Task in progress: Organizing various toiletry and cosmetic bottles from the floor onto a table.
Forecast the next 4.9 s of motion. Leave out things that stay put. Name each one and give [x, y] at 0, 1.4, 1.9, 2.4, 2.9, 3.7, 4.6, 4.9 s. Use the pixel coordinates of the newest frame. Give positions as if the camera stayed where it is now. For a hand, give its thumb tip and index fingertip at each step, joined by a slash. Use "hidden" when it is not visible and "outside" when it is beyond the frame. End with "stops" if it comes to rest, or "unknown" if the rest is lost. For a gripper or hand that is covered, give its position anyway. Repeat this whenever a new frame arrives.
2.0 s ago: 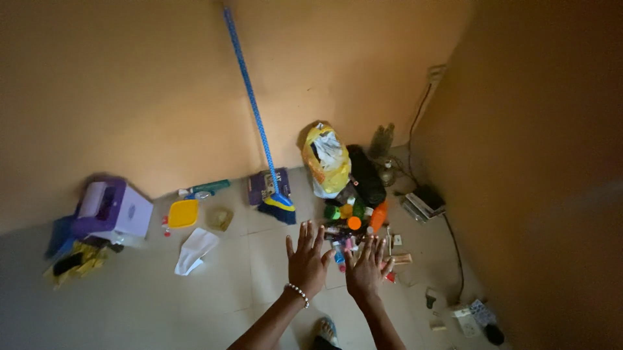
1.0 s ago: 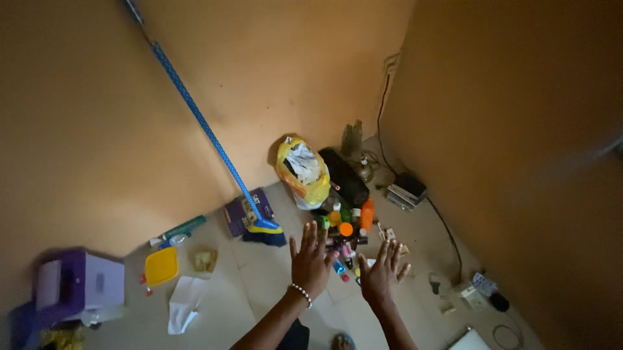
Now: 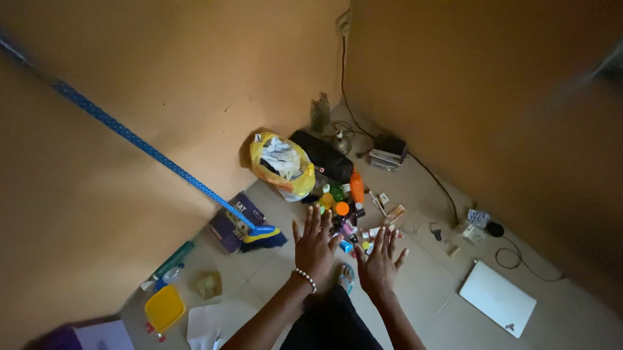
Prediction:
yellow jar with orange lid: [342, 209] [342, 209] [342, 209] [342, 209] [336, 211] [334, 206] [328, 223] [336, 220]
left hand: [340, 235]/[327, 209] [335, 199]/[331, 180] [327, 209]/[326, 192] [328, 211]/[325, 198] [334, 214]/[331, 201] [337, 210]/[336, 204] [321, 203]/[319, 194] [316, 209]/[314, 193]
right hand: [357, 246]/[385, 228] [343, 207]/[365, 197] [325, 214]/[345, 206] [328, 216]/[344, 210] [335, 225]/[337, 217] [335, 211]/[338, 210] [333, 221]/[336, 222] [332, 222]/[337, 218]

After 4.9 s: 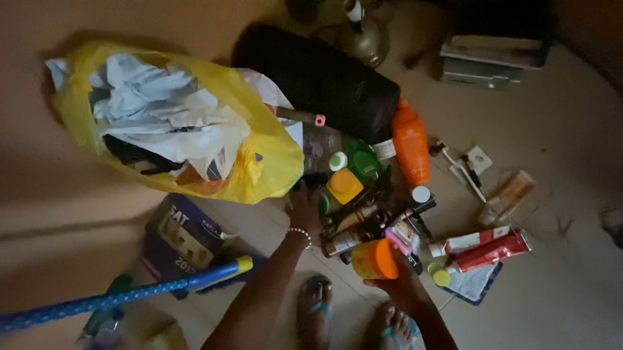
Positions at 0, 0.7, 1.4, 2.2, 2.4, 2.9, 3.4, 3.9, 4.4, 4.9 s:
yellow jar with orange lid: [376, 260] [374, 272] [375, 264] outside outside outside outside hidden hidden hidden
green jar with dark green lid: [324, 201] [360, 269] [475, 289] outside hidden outside hidden hidden hidden hidden
left hand: [325, 218]/[315, 185] [356, 287]/[340, 235] [405, 311]/[381, 255] [368, 319]/[386, 322] outside outside outside outside outside unknown
right hand: [368, 267]/[375, 245] [374, 266]/[366, 251] [379, 294]/[360, 285] [386, 337]/[369, 320] unknown

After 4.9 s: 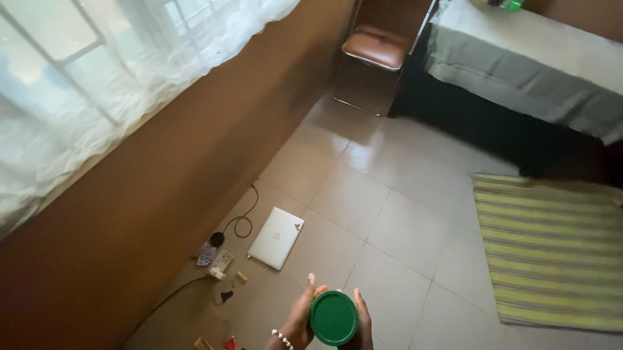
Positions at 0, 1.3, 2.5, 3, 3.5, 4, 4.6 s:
green jar with dark green lid: [333, 318] [413, 262] [424, 183] [432, 140] [445, 114] [478, 92] [485, 86]
left hand: [308, 277]/[325, 292] [392, 230]/[403, 251] [413, 154]/[418, 176] [420, 120]/[422, 143] [429, 100]/[436, 119] [464, 72]/[465, 93] [473, 66]/[473, 86]
right hand: [360, 291]/[335, 292] [423, 259]/[418, 250] [448, 176]/[429, 175] [440, 130]/[451, 129] [439, 112]/[468, 100] [497, 76]/[479, 81] [484, 83]/[489, 79]

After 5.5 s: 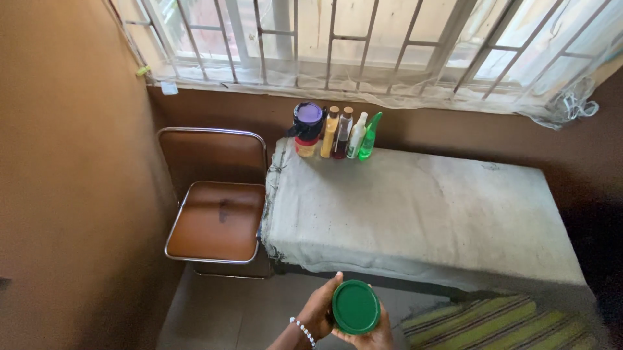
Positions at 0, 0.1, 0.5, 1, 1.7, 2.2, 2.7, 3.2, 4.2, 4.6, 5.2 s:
yellow jar with orange lid: hidden hidden hidden hidden [404, 198] [402, 187] [393, 181] [385, 167] [372, 127] [373, 137] [371, 132]
green jar with dark green lid: [355, 307] [356, 298] [382, 271] [399, 227] [381, 159] [362, 162] [365, 161] [363, 154] stops
left hand: [337, 273]/[349, 287] [337, 265]/[356, 280] [356, 249]/[358, 243] [402, 248]/[394, 194] [393, 181]/[372, 158] [366, 180]/[354, 164] [367, 181]/[357, 164] [361, 184]/[360, 165] [373, 159]/[362, 138] [374, 166]/[364, 142] [368, 168]/[360, 149]
right hand: [373, 291]/[348, 291] [377, 285]/[352, 283] [394, 267]/[373, 263] [394, 234]/[384, 230] [410, 199]/[394, 205] [411, 194]/[397, 198] [403, 188]/[390, 195] [395, 174]/[384, 183] [397, 151]/[378, 168] [374, 154]/[380, 162] [356, 160]/[377, 144]

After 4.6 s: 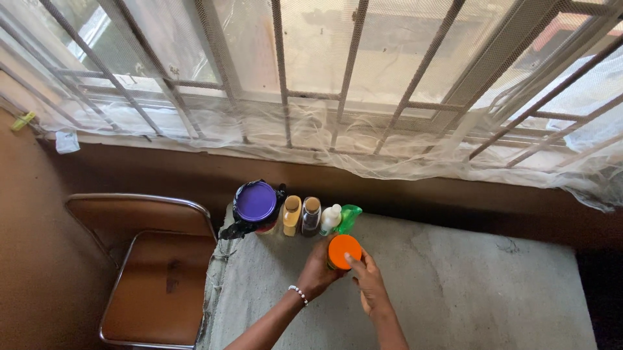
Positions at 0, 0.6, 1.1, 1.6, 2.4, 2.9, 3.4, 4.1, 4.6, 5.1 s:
left hand: [347, 272]/[335, 232] [340, 269]/[331, 238] [319, 281]/[297, 256] [284, 318]/[256, 303] outside outside outside outside outside outside
right hand: [347, 255]/[358, 248] [322, 266]/[353, 236] [330, 276]/[371, 251] [306, 295]/[328, 262] outside/[244, 303] outside outside outside outside outside

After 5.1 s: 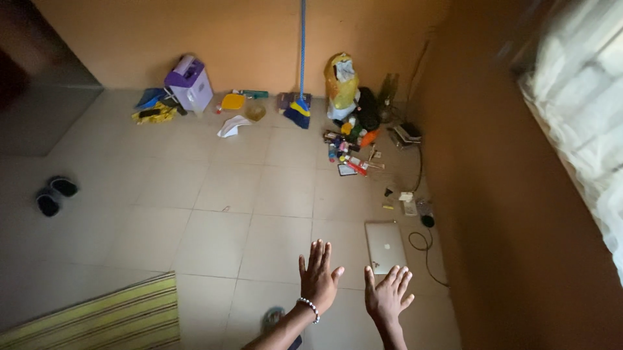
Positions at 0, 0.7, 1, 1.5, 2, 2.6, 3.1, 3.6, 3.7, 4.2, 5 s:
left hand: [340, 268]/[325, 244] [320, 225]/[305, 204] [306, 213]/[291, 193] [286, 198]/[269, 181] [305, 159]/[289, 145] [321, 135]/[308, 121] [317, 117]/[305, 104] [308, 84]/[297, 75] [307, 80]/[297, 70] [307, 69]/[298, 60] [305, 48]/[298, 40]
right hand: [367, 269]/[399, 266] [345, 227]/[375, 227] [329, 214]/[358, 212] [308, 202]/[337, 197] [319, 167]/[345, 163] [327, 143]/[351, 141] [323, 124]/[346, 124] [315, 97]/[336, 98] [315, 94]/[337, 96] [316, 84]/[337, 86] [311, 59]/[331, 62]

